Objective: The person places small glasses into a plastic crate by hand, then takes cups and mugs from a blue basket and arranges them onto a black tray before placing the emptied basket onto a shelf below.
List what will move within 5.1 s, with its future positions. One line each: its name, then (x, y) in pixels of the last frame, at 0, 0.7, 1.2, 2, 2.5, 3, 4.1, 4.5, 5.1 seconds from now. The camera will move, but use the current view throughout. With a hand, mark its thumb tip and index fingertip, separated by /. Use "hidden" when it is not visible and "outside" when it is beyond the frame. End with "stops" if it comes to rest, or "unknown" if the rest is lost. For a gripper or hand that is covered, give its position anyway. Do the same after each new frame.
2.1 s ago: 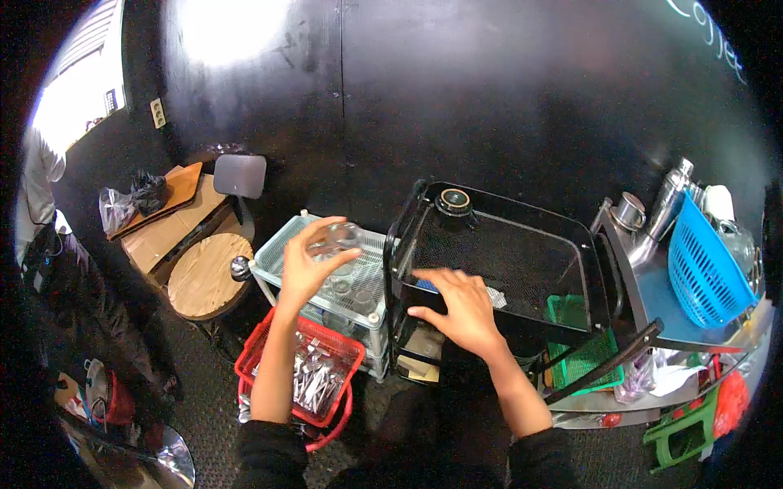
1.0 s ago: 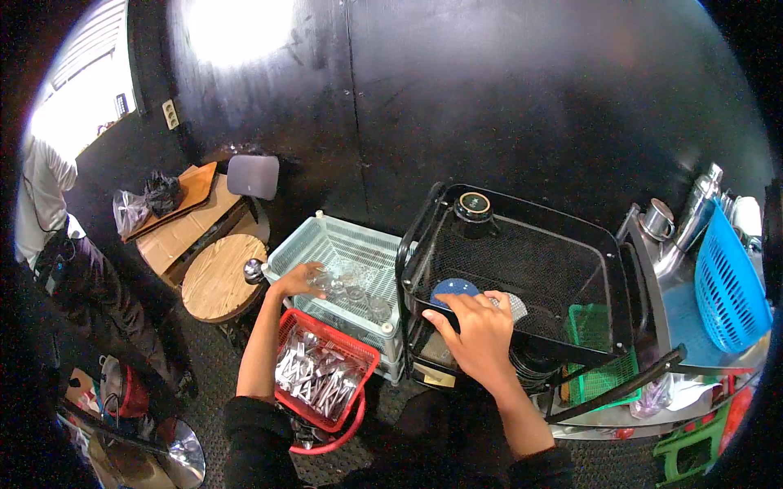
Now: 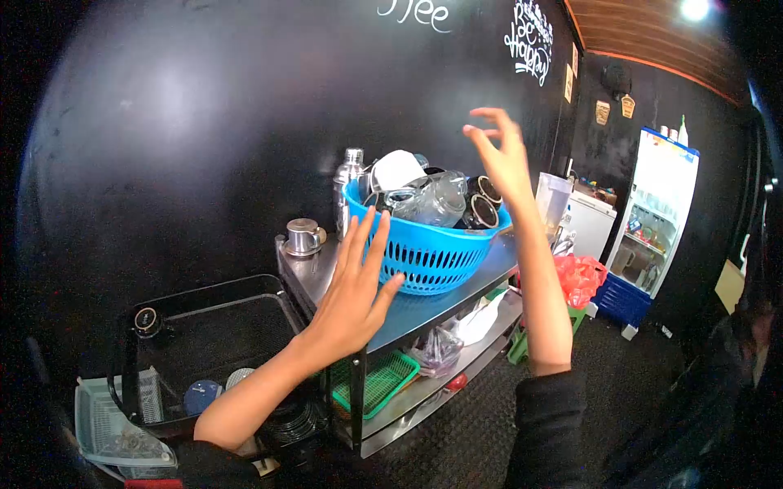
short clear glass: hidden hidden hidden hidden hidden (408, 129) (415, 139) (493, 129) (527, 185)
left hand: (399, 282)/(385, 217) (383, 267)/(394, 212) (363, 183)/(351, 164) (367, 195)/(361, 172) (367, 197)/(359, 174) (368, 196)/(356, 166) (404, 166)/(403, 175) stops
right hand: (465, 130)/(478, 114) (432, 188)/(423, 167) (415, 186)/(402, 157) (408, 182)/(396, 163) (406, 171)/(396, 155) (406, 135)/(406, 122) (413, 130)/(410, 137) (487, 123)/(501, 117) (533, 181)/(537, 177)

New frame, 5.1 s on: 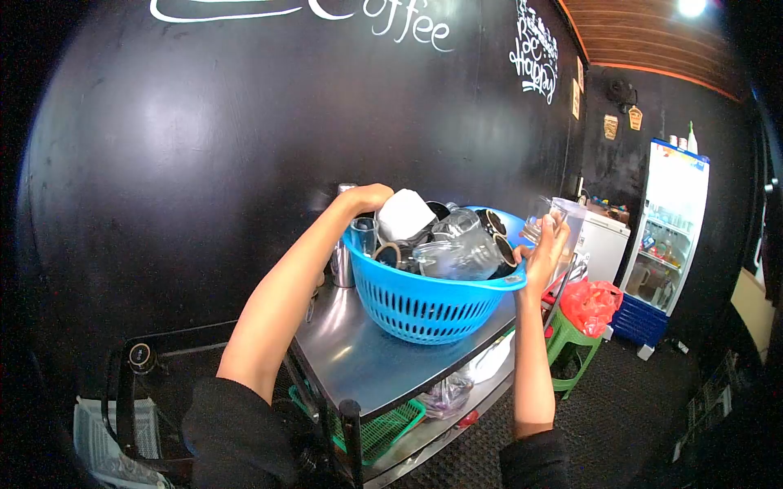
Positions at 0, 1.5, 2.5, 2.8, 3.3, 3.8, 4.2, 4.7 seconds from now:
short clear glass: (542, 221) (535, 212) (256, 363) (138, 442) (101, 448) hidden (104, 465) (102, 460)
slender clear shot glass: (363, 235) (395, 206) (203, 313) (96, 412) hidden (107, 454) (107, 459) hidden
blue plastic basket: (432, 295) (439, 267) stops
left hand: (403, 203)/(398, 211) (396, 214)/(393, 217) (181, 354)/(177, 321) (88, 437)/(80, 413) unknown
right hand: (549, 218)/(552, 211) (539, 206)/(537, 202) (272, 353)/(242, 333) (139, 438)/(138, 424) unknown

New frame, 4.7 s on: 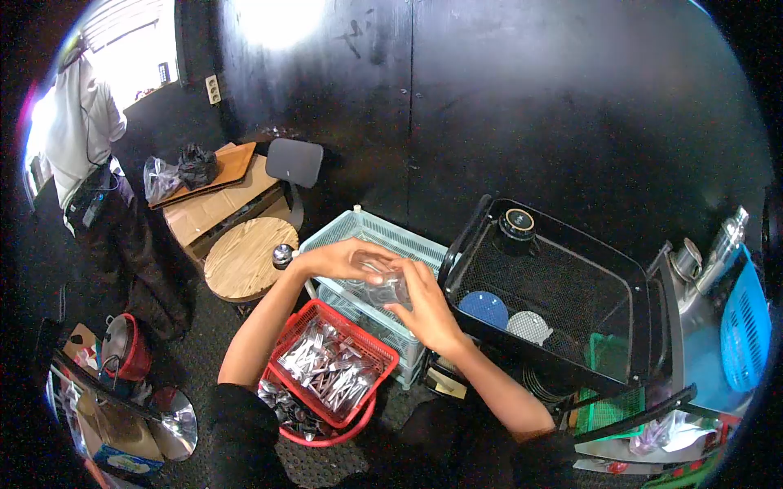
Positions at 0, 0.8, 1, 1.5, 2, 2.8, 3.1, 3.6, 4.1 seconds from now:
short clear glass: (384, 282) (311, 238) (317, 246) (324, 259) hidden hidden hidden hidden hidden
slender clear shot glass: hidden hidden hidden hidden hidden hidden hidden (731, 321) (472, 206)
left hand: (376, 291)/(396, 258) (319, 242)/(308, 236) (325, 252)/(310, 238) (328, 273)/(318, 253) (467, 273)/(475, 218) (707, 427)/(733, 370) (725, 416)/(741, 364) (726, 296)/(727, 276) (461, 203)/(453, 177)
right hand: (386, 302)/(393, 265) (384, 341)/(387, 316) (389, 343)/(392, 327) (387, 345)/(387, 329) (458, 417)/(455, 386) unknown

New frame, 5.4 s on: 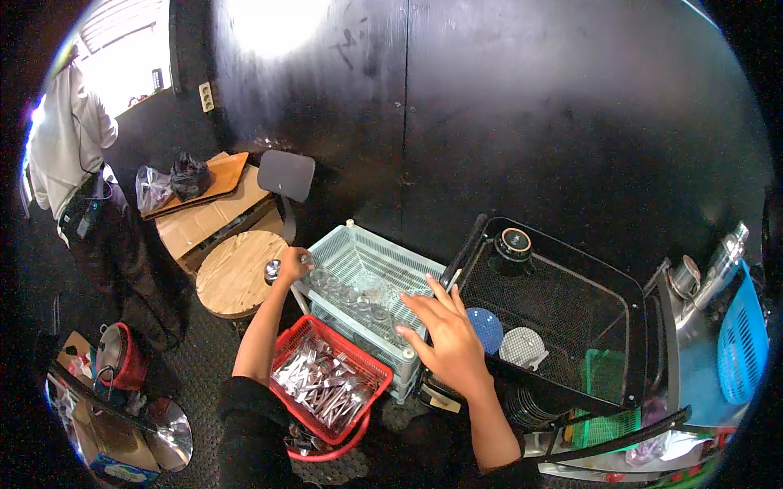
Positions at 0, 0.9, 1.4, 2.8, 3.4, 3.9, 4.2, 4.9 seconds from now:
small clear glass tumbler: hidden hidden hidden hidden (696, 397) (405, 268) (395, 279) hidden
left hand: (311, 268)/(307, 253) (325, 249)/(331, 229) (619, 363)/(643, 334) (698, 431)/(715, 395) (684, 429)/(703, 355) (433, 286)/(406, 249) (410, 291)/(398, 270) (413, 313)/(409, 294)
right hand: (400, 330)/(405, 297) (406, 329)/(407, 303) (636, 407)/(651, 389) unknown

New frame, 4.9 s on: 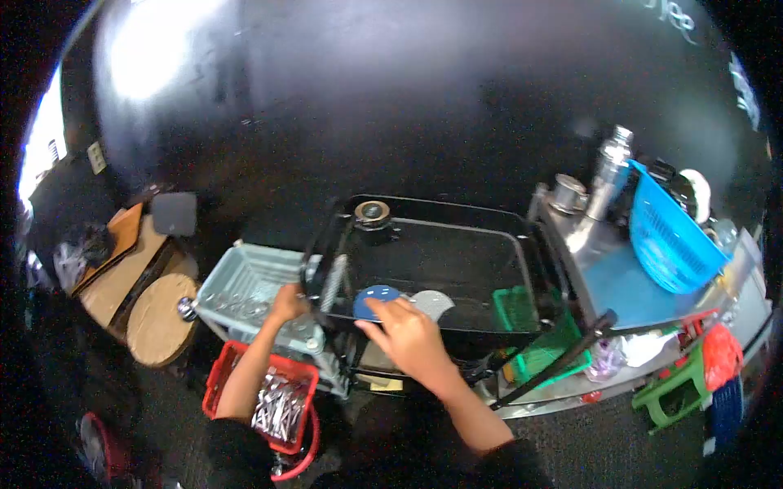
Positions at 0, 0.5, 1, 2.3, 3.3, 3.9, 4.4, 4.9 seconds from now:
clear glass jar mug: (722, 235) (722, 235) (722, 235) (723, 241) (600, 301) (261, 284) (252, 264) (279, 287)
left hand: (312, 308)/(304, 291) (304, 302)/(304, 284) (303, 301)/(299, 282) (644, 322)/(656, 283) (539, 341)/(505, 286) (299, 306)/(293, 295) (244, 270)/(247, 268) (274, 283)/(276, 283)
right hand: (361, 323)/(371, 302) (372, 339)/(375, 317) (458, 363)/(460, 337) (716, 222)/(718, 222) (576, 309)/(606, 261) (286, 271)/(305, 237) (272, 287)/(270, 256) (279, 287)/(272, 273)

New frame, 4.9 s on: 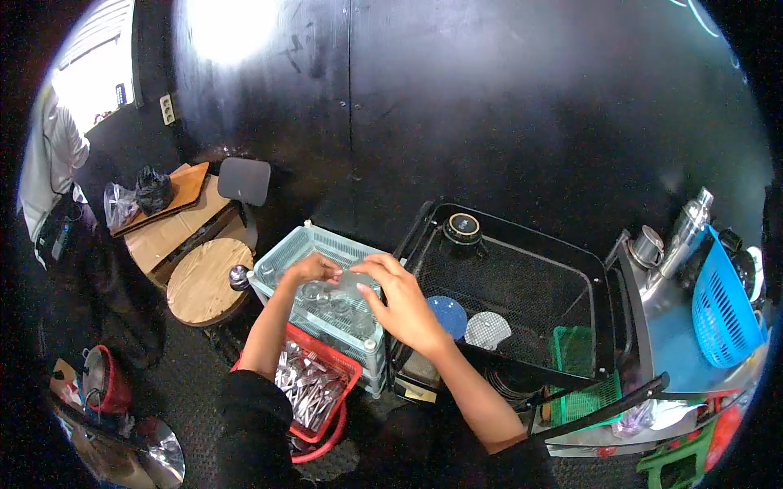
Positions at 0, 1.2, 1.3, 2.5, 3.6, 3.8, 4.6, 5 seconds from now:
white mug: (755, 269) (755, 269) (755, 269) (757, 275) hidden hidden (511, 287) (504, 256)
left hand: (341, 273)/(342, 273) (349, 286)/(351, 264) (347, 271)/(343, 248) (666, 372)/(705, 362) (663, 375)/(697, 369) (664, 373)/(695, 361) (476, 295)/(483, 273) (478, 299)/(483, 286)
right hand: (361, 286)/(356, 270) (369, 289)/(360, 268) (370, 295)/(363, 273) (758, 298)/(748, 257) unknown

